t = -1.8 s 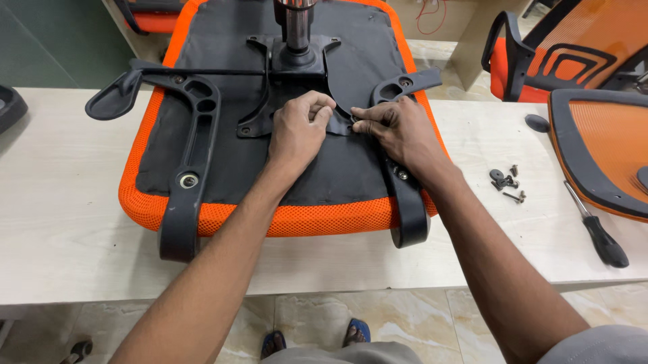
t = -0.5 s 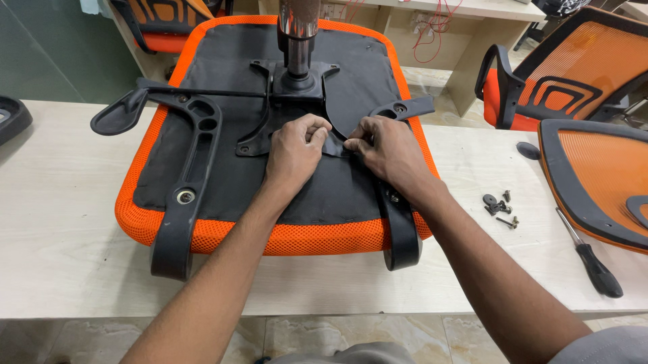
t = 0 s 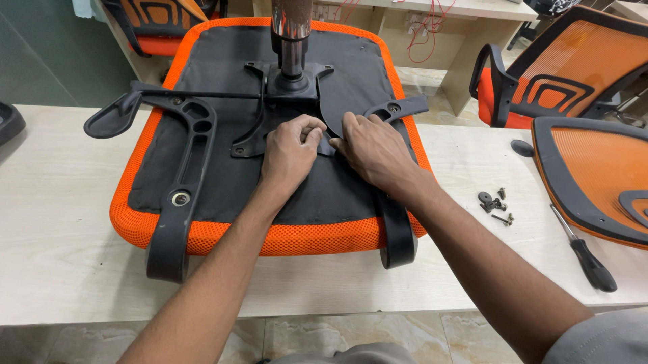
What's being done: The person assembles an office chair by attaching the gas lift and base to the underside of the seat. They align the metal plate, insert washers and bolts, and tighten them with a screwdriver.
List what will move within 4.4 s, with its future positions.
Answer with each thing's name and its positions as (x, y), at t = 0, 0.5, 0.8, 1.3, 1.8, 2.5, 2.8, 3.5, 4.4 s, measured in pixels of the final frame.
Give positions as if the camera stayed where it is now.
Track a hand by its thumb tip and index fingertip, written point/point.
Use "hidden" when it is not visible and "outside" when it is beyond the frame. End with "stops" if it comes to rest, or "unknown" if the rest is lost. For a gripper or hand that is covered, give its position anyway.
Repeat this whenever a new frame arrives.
right hand: (333, 143)/(354, 136) (331, 142)/(345, 138) (331, 146)/(349, 141) (335, 143)/(351, 141) (325, 146)/(347, 145) (332, 143)/(348, 134) (328, 147)/(350, 146) (348, 152)/(347, 148) (332, 145)/(341, 133)

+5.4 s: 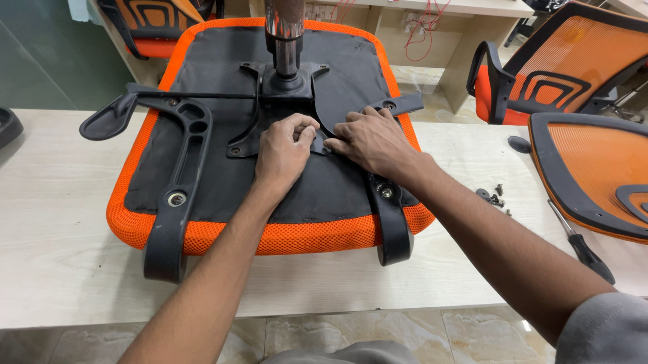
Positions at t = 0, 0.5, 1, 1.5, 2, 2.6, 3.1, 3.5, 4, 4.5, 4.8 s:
small bolt with black washer: hidden hidden hidden hidden hidden hidden hidden (351, 126) (330, 125) (329, 131) hidden
left hand: (312, 129)/(316, 128) (313, 126)/(317, 126) (313, 128)/(317, 127) (313, 127)/(317, 126) (312, 128)/(317, 126) (312, 126)/(315, 124) (312, 127)/(317, 125) (331, 136)/(332, 127) (335, 138)/(330, 121) (331, 142)/(329, 117) (341, 153)/(344, 123)
right hand: (327, 144)/(345, 144) (333, 145)/(348, 144) (333, 147)/(347, 145) (342, 147)/(340, 141) (334, 147)/(350, 145) (328, 142)/(351, 142) (334, 144)/(347, 141) (356, 115)/(352, 132) (338, 126)/(336, 126) (331, 132)/(349, 142) (321, 139)/(339, 150)

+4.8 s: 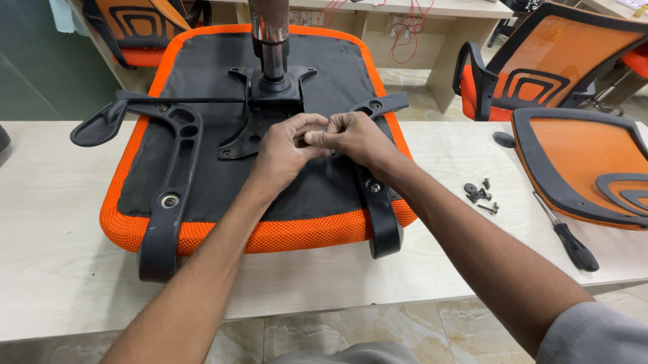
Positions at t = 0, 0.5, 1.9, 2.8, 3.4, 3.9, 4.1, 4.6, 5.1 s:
left hand: (329, 150)/(331, 122) (293, 120)/(295, 115) (237, 117)/(242, 109) (235, 118)/(243, 111) (251, 121)/(243, 121) stops
right hand: (309, 138)/(328, 148) (311, 134)/(321, 130) (322, 136)/(324, 136) (322, 136)/(324, 136) (308, 126)/(320, 132) (308, 124)/(320, 134) (308, 126)/(319, 134) (336, 143)/(336, 138) (332, 144)/(335, 144)

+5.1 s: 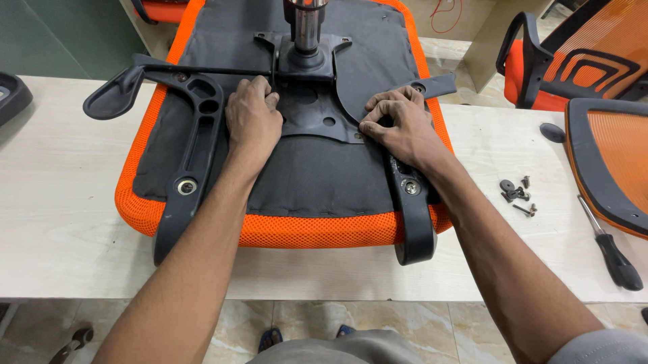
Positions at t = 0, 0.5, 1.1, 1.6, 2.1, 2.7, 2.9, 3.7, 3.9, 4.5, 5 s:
small bolt with black washer: hidden hidden hidden hidden hidden hidden hidden (360, 118) (375, 114) (364, 133) (357, 128)
left hand: (275, 95)/(269, 98) (277, 96)/(271, 98) (276, 97)/(270, 99) (275, 96)/(268, 96) (274, 98)/(268, 93) (275, 102)/(270, 91) (274, 99)/(267, 93) (365, 122)/(358, 102) (357, 120)/(363, 108) (328, 103)/(339, 98) (334, 106)/(343, 103)
right hand: (364, 131)/(367, 130) (363, 130)/(369, 134) (362, 129)/(370, 134) (361, 128)/(366, 131) (349, 121)/(357, 120) (350, 121)/(357, 124) (345, 119)/(357, 119) (358, 139)/(360, 115) (373, 122)/(378, 105) (364, 129)/(368, 123) (355, 138)/(363, 125)

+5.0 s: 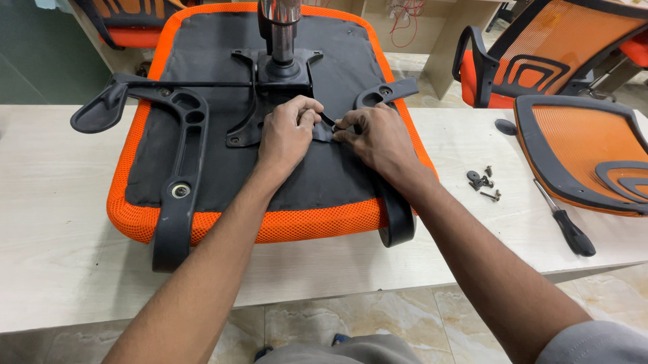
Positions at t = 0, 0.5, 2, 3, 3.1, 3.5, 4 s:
right hand: (335, 137)/(340, 125) (342, 131)/(346, 128) (324, 131)/(350, 137) (339, 137)/(338, 128) (335, 136)/(344, 128) stops

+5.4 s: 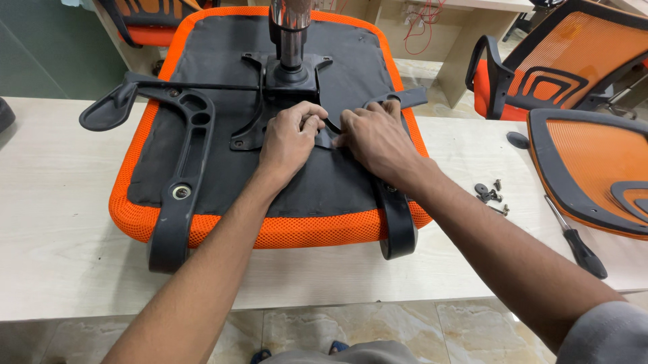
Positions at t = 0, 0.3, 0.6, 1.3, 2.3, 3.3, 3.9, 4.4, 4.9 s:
right hand: (337, 142)/(351, 134) (346, 147)/(344, 137) (331, 142)/(349, 130) (355, 140)/(339, 135) (346, 143)/(349, 141) (336, 139)/(347, 135) (324, 143)/(345, 136) (332, 140)/(343, 128) (334, 139)/(348, 131)

